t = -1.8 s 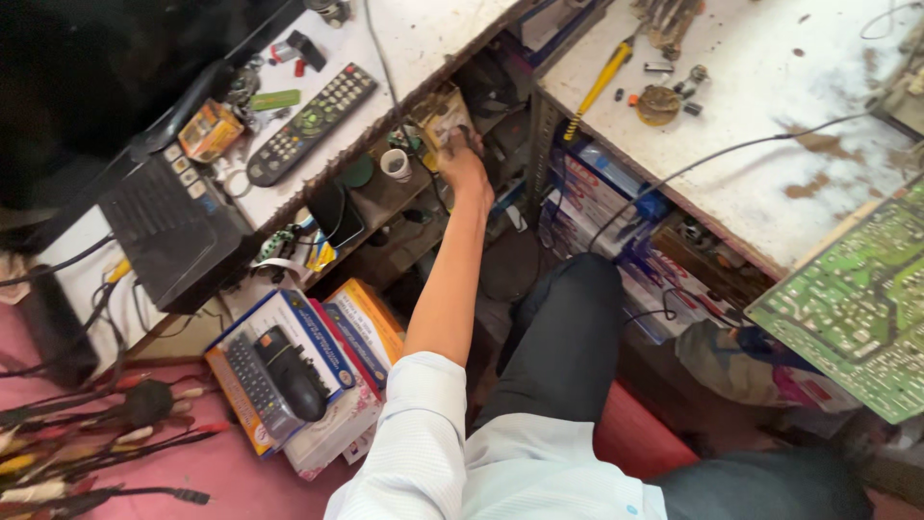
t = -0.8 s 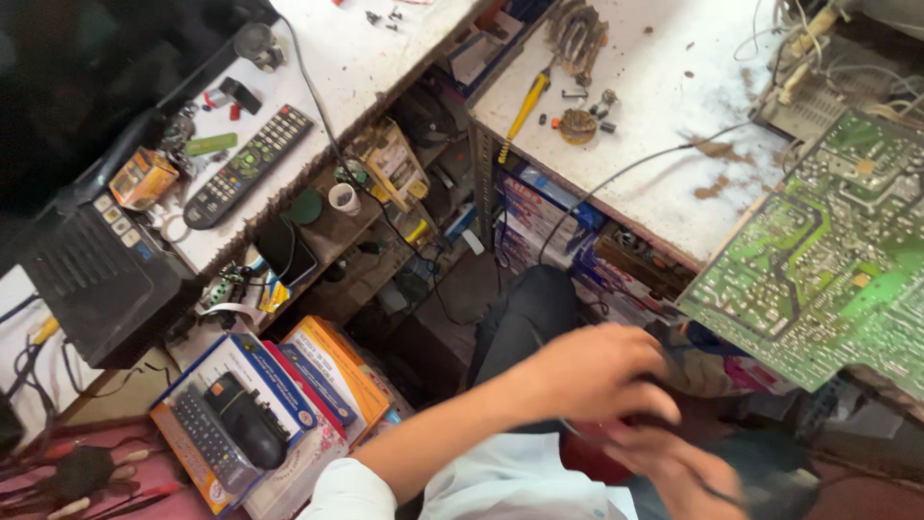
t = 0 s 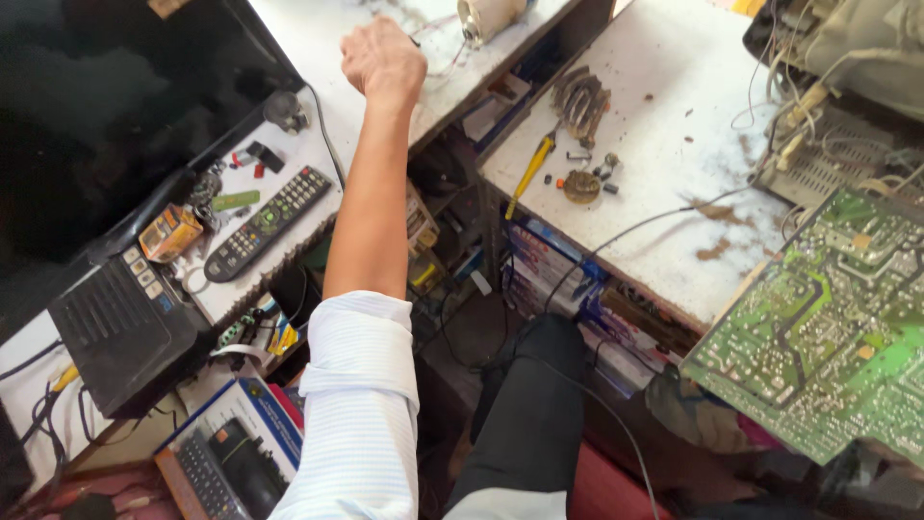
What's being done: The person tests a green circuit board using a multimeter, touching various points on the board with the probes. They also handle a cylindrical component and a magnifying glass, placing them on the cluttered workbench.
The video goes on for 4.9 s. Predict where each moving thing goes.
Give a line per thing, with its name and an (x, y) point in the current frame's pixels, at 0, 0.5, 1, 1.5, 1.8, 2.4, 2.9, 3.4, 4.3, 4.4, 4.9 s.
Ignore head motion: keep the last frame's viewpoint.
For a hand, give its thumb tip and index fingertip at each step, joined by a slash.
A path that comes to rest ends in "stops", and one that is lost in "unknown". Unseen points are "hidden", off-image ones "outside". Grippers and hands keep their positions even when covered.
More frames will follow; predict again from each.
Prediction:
white cylindrical test lamp with wires: (491, 12) (523, 16) (569, 161) (632, 360) outside hidden hidden hidden hidden hidden hidden
left hand: (400, 54)/(393, 49) outside unknown
right hand: (806, 463)/(811, 459) (831, 493)/(833, 490) outside/(750, 518) outside/(807, 451) (850, 488)/(804, 463) (799, 469)/(762, 437) (762, 441)/(753, 444) (772, 441)/(769, 427) (812, 367)/(821, 362) stops

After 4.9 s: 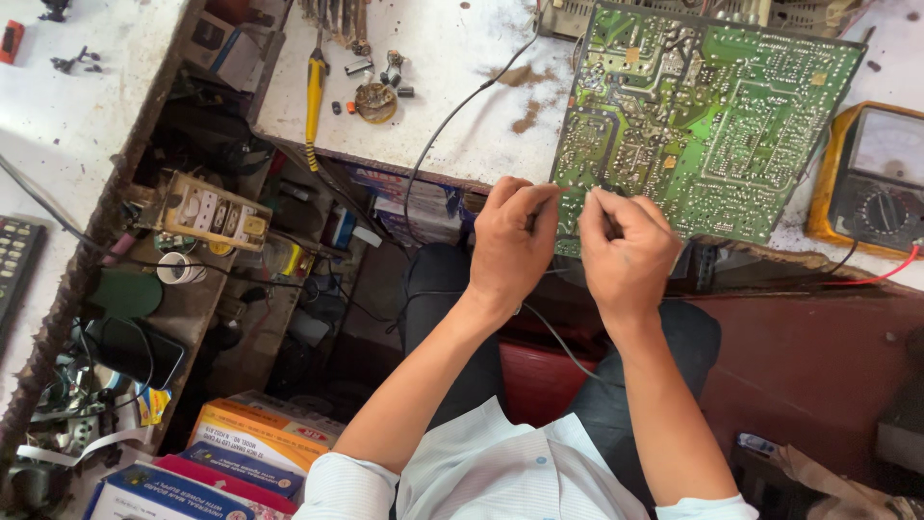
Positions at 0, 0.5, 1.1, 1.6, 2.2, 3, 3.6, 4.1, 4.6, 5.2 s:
white cylindrical test lamp with wires: hidden hidden (440, 438) (485, 359) (135, 194) (21, 80) (33, 157) stops
wooden tool drawer: hidden hidden hidden hidden hidden hidden (500, 249) (500, 249) (500, 249) (497, 220)
black power cord with plug: (552, 329) (552, 329) (552, 329) (552, 329) (552, 329) (552, 329) (541, 374) (536, 429) (517, 416) (517, 416)
left hand: (555, 202)/(553, 188) (543, 240)/(550, 240) (313, 218)/(438, 224) (472, 352)/(434, 263) (248, 202)/(111, 185) (72, 100)/(19, 99) (502, 360)/(505, 355) (482, 424)/(485, 413) (564, 330)/(578, 300) (520, 264)/(496, 220)
right hand: (590, 198)/(594, 190) (594, 265)/(600, 222) (487, 365)/(488, 347) (563, 270)/(522, 289) (452, 312)/(449, 291) (616, 353)/(621, 339) (623, 448)/(625, 433) (650, 456)/(659, 440) (582, 236)/(585, 222) (555, 230)/(558, 210)

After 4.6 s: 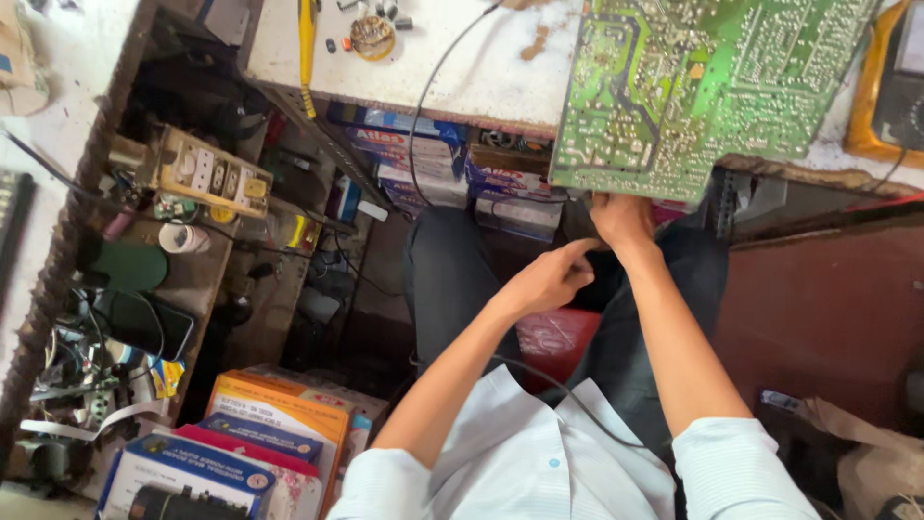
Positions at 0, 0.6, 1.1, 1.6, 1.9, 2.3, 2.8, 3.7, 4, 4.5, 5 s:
small yellow screwdriver: hidden hidden hidden (596, 261) (596, 261) (596, 266) (682, 276) (540, 236) (558, 248) (598, 254) (578, 213)
wooden tool drawer: (513, 149) (514, 161) (542, 193) (550, 222) (551, 220) (551, 220) (549, 225) (554, 217) (554, 218) (552, 218) (567, 223)
left hand: (583, 279)/(597, 249) (534, 219)/(507, 175) (490, 197)/(482, 158) (479, 251)/(480, 199) (494, 253)/(486, 210) (561, 307)/(550, 303) (542, 271)/(544, 271) (537, 255)/(556, 259) (540, 264)/(560, 264) (546, 267)/(557, 259) (553, 268)/(560, 261)
right hand: (598, 187)/(600, 173) (569, 183)/(572, 164) (567, 239)/(568, 230) (564, 287)/(561, 274) (601, 276)/(602, 267) (593, 270)/(597, 258) (657, 278)/(658, 270) (532, 239)/(534, 229) (550, 240)/(556, 230) (580, 233)/(585, 231) (551, 197)/(552, 206)

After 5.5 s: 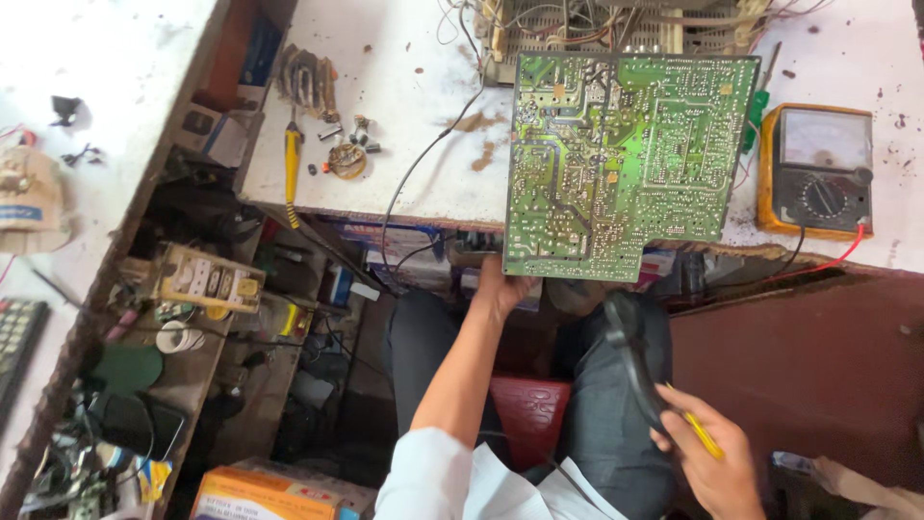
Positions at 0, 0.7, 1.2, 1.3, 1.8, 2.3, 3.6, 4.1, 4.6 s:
black magnifying glass: (632, 354) (562, 352) (562, 313) (532, 303) (384, 118) (409, 141) (406, 87) stops
small yellow screwdriver: (702, 435) (650, 434) (638, 424) (635, 416) (593, 358) hidden hidden hidden hidden
wooden tool drawer: (498, 251) hidden hidden hidden hidden (454, 239) (455, 262) (452, 266) (462, 247)
left hand: (506, 244)/(521, 238) (565, 351)/(570, 336) (581, 372)/(571, 338) (542, 353)/(538, 323) (384, 108)/(388, 116) (382, 124)/(381, 133) unknown
right hand: (668, 415)/(660, 389) (614, 434)/(610, 407) (596, 415)/(600, 391) (596, 411)/(595, 394) (580, 339)/(563, 328) (531, 256)/(537, 234) (519, 290)/(523, 279) (528, 261)/(527, 229) (540, 255)/(544, 246)

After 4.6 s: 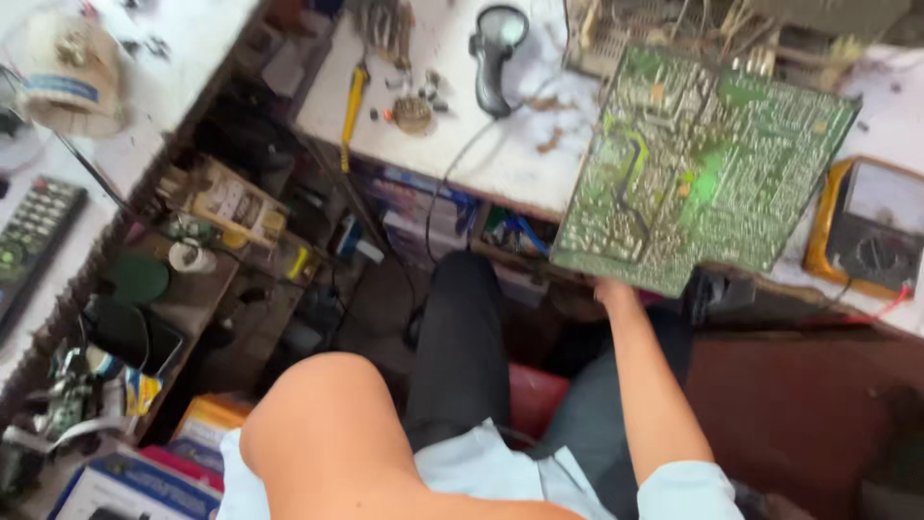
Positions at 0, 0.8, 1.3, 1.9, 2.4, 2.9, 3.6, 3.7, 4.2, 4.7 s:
green circuit board: (700, 170) (700, 170) (700, 170) (700, 170) (700, 170) (700, 170) (704, 189) (708, 191) (709, 190) (716, 195)
red-handled paintbrush: hidden (623, 389) (751, 231) (634, 200) (636, 165) (538, 202) (742, 182) (626, 183) (898, 278) (916, 324)
left hand: outside (536, 330)/(550, 314) (570, 281)/(573, 274) (570, 270)/(576, 270) (574, 274)/(580, 274) (574, 270)/(582, 273) (570, 279)/(578, 280) (559, 271)/(572, 268) (575, 277)/(579, 281) (554, 301)/(553, 316)
right hand: (586, 262)/(592, 254) (622, 393)/(616, 380) (720, 221)/(730, 215) (620, 218)/(618, 228) (618, 179)/(621, 155) (576, 182)/(562, 171) (709, 173)/(717, 150) (604, 211)/(606, 184) (916, 271)/(916, 270) (922, 270)/(907, 276)

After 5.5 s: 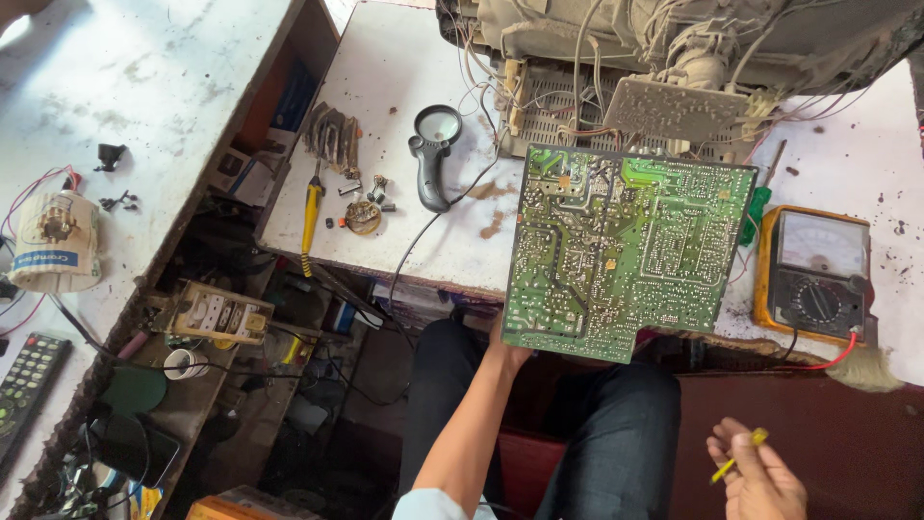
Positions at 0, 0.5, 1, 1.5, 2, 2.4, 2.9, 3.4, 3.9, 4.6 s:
green circuit board: (630, 251) (630, 251) (632, 250) (634, 252) (631, 247) (636, 249) (637, 249) (632, 242) (647, 240) (647, 240)
small yellow screwdriver: (739, 455) (736, 411) (739, 341) (737, 333) (734, 326) (738, 326) (736, 326) (730, 340) (741, 394) (553, 392)
black power cord with plug: (490, 504) (490, 504) (490, 504) (490, 504) (490, 504) (490, 504) (490, 504) (490, 504) (490, 504) (405, 499)
left hand: (522, 300)/(536, 292) (530, 411)/(532, 422) (519, 157)/(521, 168) (529, 156)/(524, 183) (522, 154)/(527, 157) (525, 155)/(530, 155) (524, 159)/(531, 154) (523, 158)/(528, 153) (461, 244)/(465, 241) (314, 439)/(300, 434)
right hand: (742, 439)/(730, 427) (740, 394)/(721, 392) (714, 331)/(717, 326) (715, 329)/(719, 325) (718, 326)/(717, 320) (720, 327)/(720, 322) (721, 329)/(718, 325) (736, 329)/(718, 321) (713, 372)/(693, 383) (544, 396)/(541, 390)

